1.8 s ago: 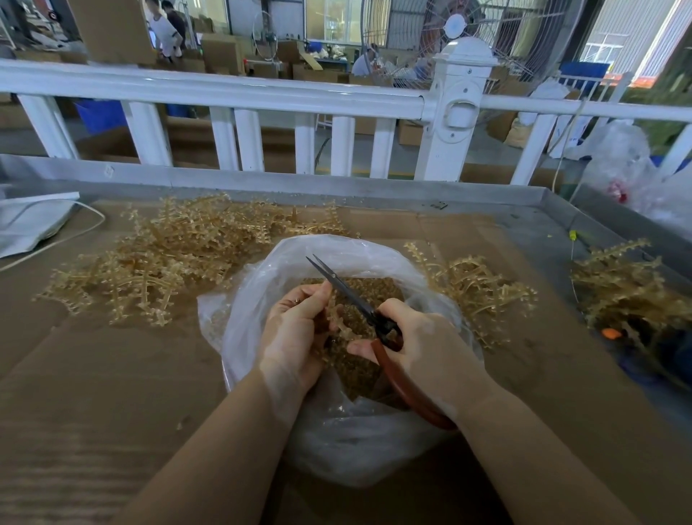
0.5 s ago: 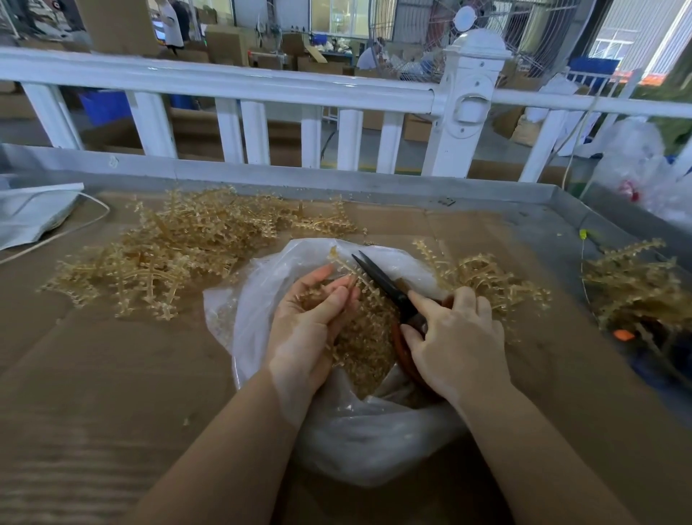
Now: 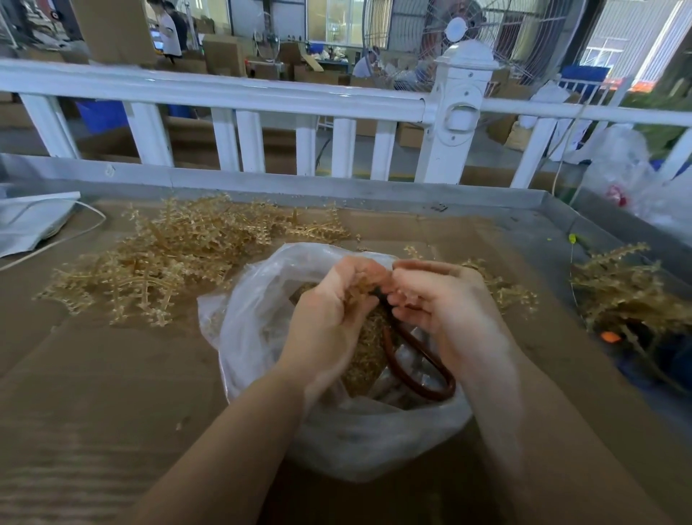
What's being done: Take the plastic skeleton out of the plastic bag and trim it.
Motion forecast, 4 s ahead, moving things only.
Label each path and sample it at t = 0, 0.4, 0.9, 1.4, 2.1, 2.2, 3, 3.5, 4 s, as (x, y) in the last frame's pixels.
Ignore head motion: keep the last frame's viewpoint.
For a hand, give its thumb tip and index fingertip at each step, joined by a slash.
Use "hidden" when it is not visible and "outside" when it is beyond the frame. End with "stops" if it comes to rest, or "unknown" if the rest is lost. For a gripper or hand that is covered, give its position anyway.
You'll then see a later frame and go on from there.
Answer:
red-handled scissors: (397, 328) (397, 328) (397, 328) (397, 328) (397, 328) (396, 316) (401, 258) (425, 263) (421, 266)
gold plastic sprig: (370, 286) (381, 289) (380, 277) (380, 271) (360, 288) (347, 284) (354, 266) (369, 271) (376, 282)
left hand: (376, 298)/(387, 272) (350, 271)/(344, 245) (352, 272)/(336, 258) (353, 253)/(359, 258) (374, 286)/(353, 279) (370, 289)/(343, 275) (346, 273)/(338, 244) (359, 282)/(348, 258) (360, 287)/(350, 267)
right hand: (391, 270)/(388, 269) (407, 277)/(396, 263) (403, 278)/(401, 260) (401, 274)/(406, 255) (390, 283)/(382, 273) (405, 303)/(410, 285) (380, 299)/(395, 252) (401, 241)/(405, 256) (385, 293)/(400, 265)

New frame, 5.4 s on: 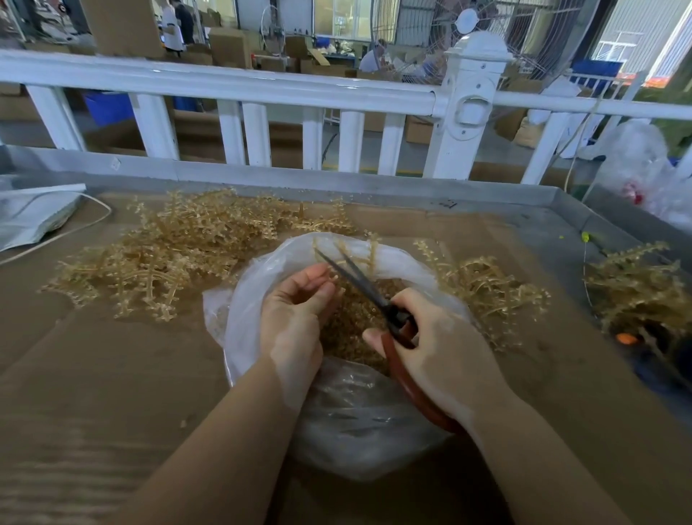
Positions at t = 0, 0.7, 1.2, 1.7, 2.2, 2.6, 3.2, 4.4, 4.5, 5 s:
left hand: (334, 286)/(329, 268) (330, 289)/(322, 270) (337, 294)/(325, 269) (340, 306)/(333, 274) (346, 305)/(339, 271) (338, 292)/(332, 279) (331, 281)/(324, 278) (340, 291)/(343, 275) stops
right hand: (363, 331)/(385, 321) (358, 342)/(380, 322) (358, 341)/(380, 318) (358, 341)/(380, 319) (359, 339)/(381, 320) (358, 339)/(383, 318) (357, 344)/(380, 323) (363, 338)/(386, 315) (361, 340)/(386, 317) (359, 343)/(386, 325)

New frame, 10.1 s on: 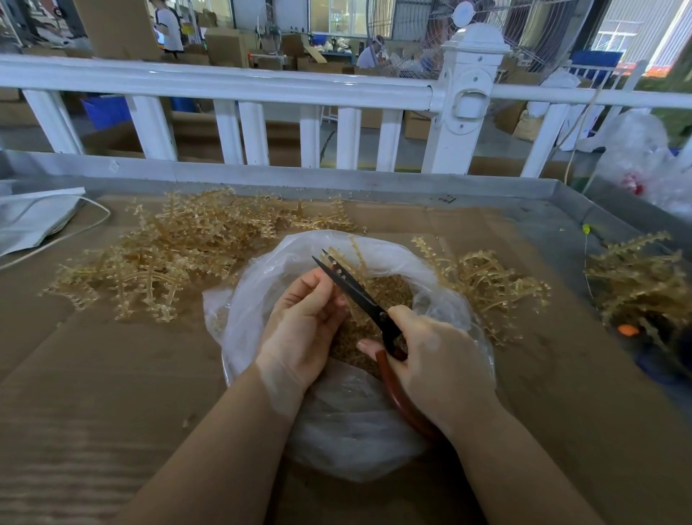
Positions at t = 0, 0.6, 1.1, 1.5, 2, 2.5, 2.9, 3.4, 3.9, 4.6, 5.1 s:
red-handled scissors: (386, 324) (387, 323) (387, 322) (389, 320) (389, 319) (388, 317) (389, 316) (389, 315) (414, 297) (415, 297) (421, 293)
gold plastic sprig: (347, 272) (349, 274) (350, 273) (352, 272) (353, 273) (356, 272) (358, 273) (360, 275) (352, 283) (356, 279) (363, 278)
left hand: (333, 278)/(340, 277) (337, 285)/(344, 282) (339, 287)/(340, 282) (345, 290)/(343, 285) (348, 290)/(346, 287) (353, 295)/(353, 290) (354, 296)/(351, 294) (349, 291)/(348, 289) (325, 281)/(329, 277) (353, 295)/(325, 286) (354, 297)/(331, 284)
right hand: (356, 337)/(379, 330) (358, 337)/(383, 334) (358, 336)/(383, 334) (359, 335)/(382, 330) (359, 333)/(386, 333) (357, 330)/(381, 324) (358, 328)/(383, 327) (357, 328)/(383, 326) (399, 311)/(395, 292) (398, 312)/(397, 289) (401, 303)/(406, 284)

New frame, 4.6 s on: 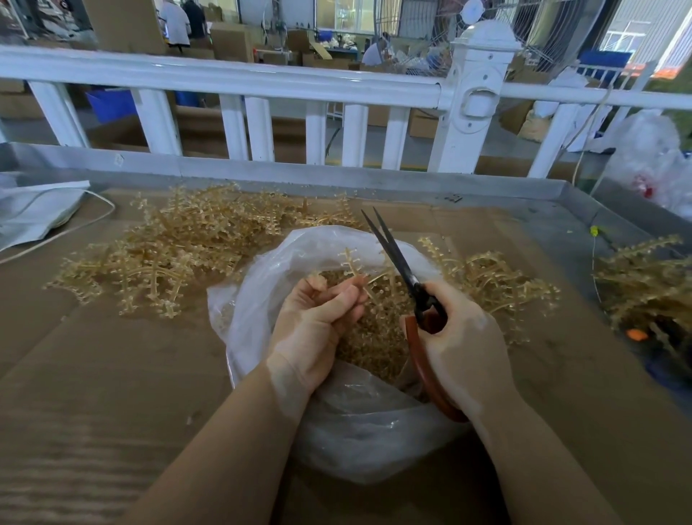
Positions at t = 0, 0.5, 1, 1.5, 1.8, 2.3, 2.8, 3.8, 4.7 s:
red-handled scissors: (422, 298) (428, 293) (428, 290) (415, 307) (403, 317) (400, 320) stops
gold plastic sprig: (362, 278) (370, 277) (381, 289) (339, 272) (331, 258) stops
left hand: (360, 294)/(331, 285) (360, 297)/(337, 283) (390, 319)/(368, 282) (342, 280)/(325, 270) (337, 278)/(320, 270) (337, 283)/(323, 263) (340, 284)/(324, 268) (339, 285)/(325, 263) (343, 284)/(330, 269)
right hand: (404, 313)/(404, 289) (407, 303)/(413, 284) (405, 303)/(413, 280) (381, 321)/(396, 304) (375, 333)/(391, 304) (373, 337)/(389, 315) (371, 337)/(387, 322) (372, 340)/(385, 319) (370, 339)/(389, 333)

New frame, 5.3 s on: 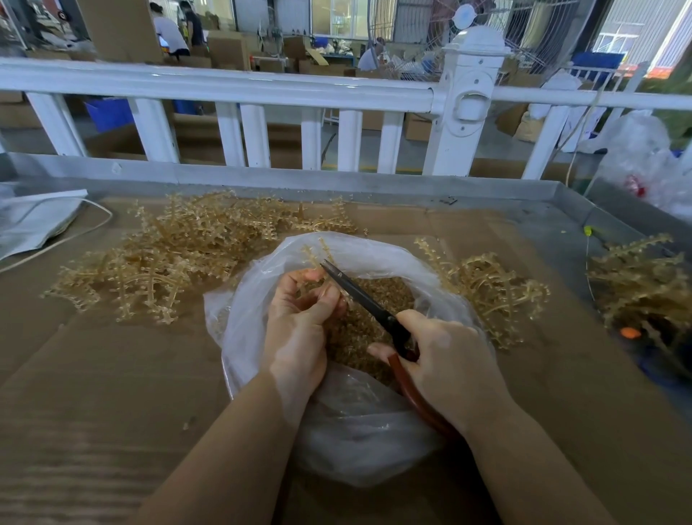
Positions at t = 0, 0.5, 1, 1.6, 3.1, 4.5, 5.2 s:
gold plastic sprig: (322, 265) (319, 263) (338, 269) (332, 275) (333, 275) (342, 281) (347, 281)
left hand: (338, 290)/(325, 276) (332, 279)/(329, 275) (338, 281)/(341, 279) (341, 286)/(348, 281) (336, 285)/(333, 279) (349, 294)/(352, 291) (353, 295)/(353, 283)
right hand: (364, 342)/(385, 336) (366, 342)/(387, 334) (369, 332)/(388, 320) (365, 336)/(387, 330) (365, 338)/(383, 331) (360, 332)/(388, 337) (360, 326)/(386, 332)

